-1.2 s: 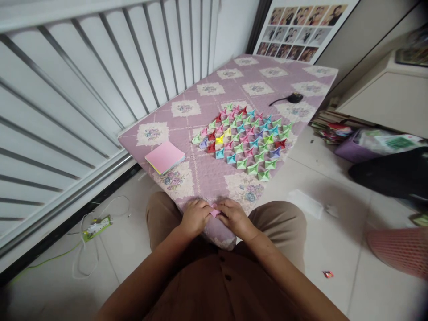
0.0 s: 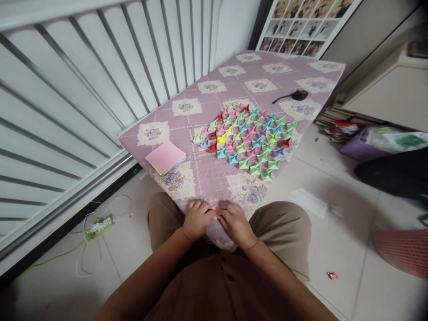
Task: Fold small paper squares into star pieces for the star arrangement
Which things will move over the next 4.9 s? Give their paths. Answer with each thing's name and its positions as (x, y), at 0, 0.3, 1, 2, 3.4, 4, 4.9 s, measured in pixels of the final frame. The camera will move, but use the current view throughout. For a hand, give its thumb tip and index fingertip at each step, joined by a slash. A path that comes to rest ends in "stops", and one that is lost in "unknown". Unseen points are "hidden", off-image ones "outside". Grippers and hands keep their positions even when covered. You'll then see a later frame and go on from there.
left hand: (214, 214)/(214, 215) (213, 213)/(214, 214) (213, 210)/(212, 214) (213, 207)/(209, 210) (211, 209)/(209, 207) (210, 209)/(208, 207) (208, 212)/(211, 210)
right hand: (218, 215)/(215, 210) (220, 213)/(220, 213) (220, 210)/(222, 213) (219, 206)/(224, 211) (217, 207)/(224, 206) (222, 210)/(226, 209) (219, 216)/(213, 209)

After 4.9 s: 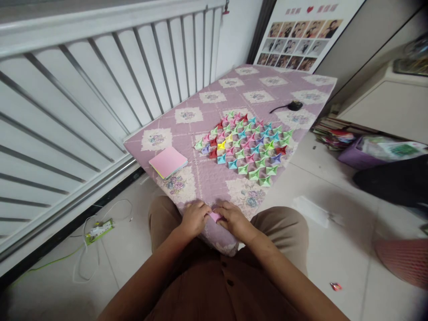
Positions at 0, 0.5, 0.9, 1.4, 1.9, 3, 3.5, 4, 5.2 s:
right hand: (219, 219)/(213, 212) (217, 217)/(214, 210) (220, 212)/(219, 215) (221, 211)/(219, 212) (223, 209)/(220, 211) (221, 212)/(223, 216) (222, 214)/(221, 217) (223, 213)/(219, 215) (222, 210)/(226, 211)

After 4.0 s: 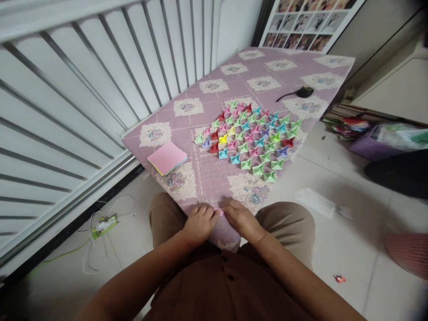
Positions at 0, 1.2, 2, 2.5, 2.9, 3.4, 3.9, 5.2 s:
left hand: (214, 220)/(220, 212) (213, 217)/(218, 210) (212, 217)/(216, 208) (216, 226)/(221, 212) (216, 226)/(221, 212) (210, 221)/(220, 210) (215, 208)/(218, 208) (216, 206)/(218, 207)
right hand: (224, 211)/(220, 213) (223, 208)/(227, 209) (222, 205)/(227, 202) (224, 205)/(233, 192) (228, 205)/(233, 191) (228, 205)/(230, 194) (229, 211)/(225, 209) (221, 207)/(220, 207)

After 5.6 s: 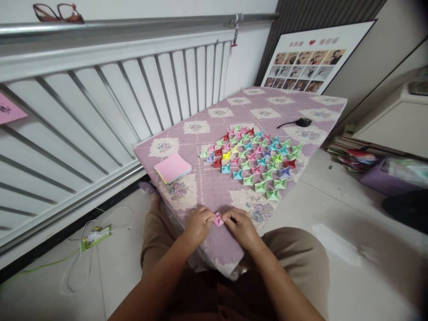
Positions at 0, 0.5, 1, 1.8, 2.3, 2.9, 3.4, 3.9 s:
left hand: (213, 217)/(216, 220) (212, 215)/(216, 218) (212, 213)/(214, 216) (208, 217)/(211, 219) (205, 216)/(208, 216) (206, 220)/(212, 215) (209, 216)/(209, 219) (209, 216)/(207, 219)

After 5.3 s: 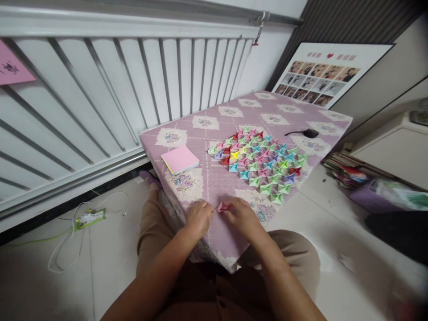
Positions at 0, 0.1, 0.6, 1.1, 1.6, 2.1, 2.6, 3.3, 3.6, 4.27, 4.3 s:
pink origami star piece: (223, 207) (224, 206) (225, 207) (226, 203) (210, 152) (209, 145) stops
left hand: (212, 213)/(212, 214) (212, 214)/(213, 214) (218, 213)/(222, 210) (219, 204)/(222, 206) (205, 154)/(207, 154) (204, 144)/(206, 144) (207, 147)/(207, 147) (192, 166)/(189, 157) (190, 168)/(188, 161) (183, 158)/(182, 161) (183, 157)/(182, 160)
right hand: (225, 211)/(224, 209) (236, 209)/(234, 205) (243, 206)/(239, 206) (242, 202)/(240, 205) (233, 189)/(231, 190) stops

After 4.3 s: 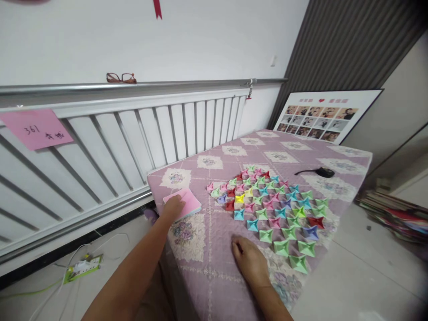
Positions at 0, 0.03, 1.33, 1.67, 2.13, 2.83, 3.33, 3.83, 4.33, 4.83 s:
pink paper square: (183, 201) (183, 201) (212, 240) (214, 248) stops
left hand: (182, 202)/(181, 205) (182, 201)/(181, 204) (195, 250)/(198, 251) (196, 254)/(196, 250) (221, 283)/(222, 254) (222, 287)/(219, 250) (223, 287)/(218, 249) (224, 287)/(216, 249) (224, 287)/(218, 248) (224, 289)/(221, 253)
right hand: (235, 243)/(233, 245) (235, 243)/(233, 245) (229, 251)/(227, 250) (229, 251)/(229, 253) (227, 250)/(226, 242) (228, 246)/(230, 234) (227, 245)/(230, 236) (227, 246)/(230, 236) (229, 245)/(232, 236) (233, 244)/(233, 234)

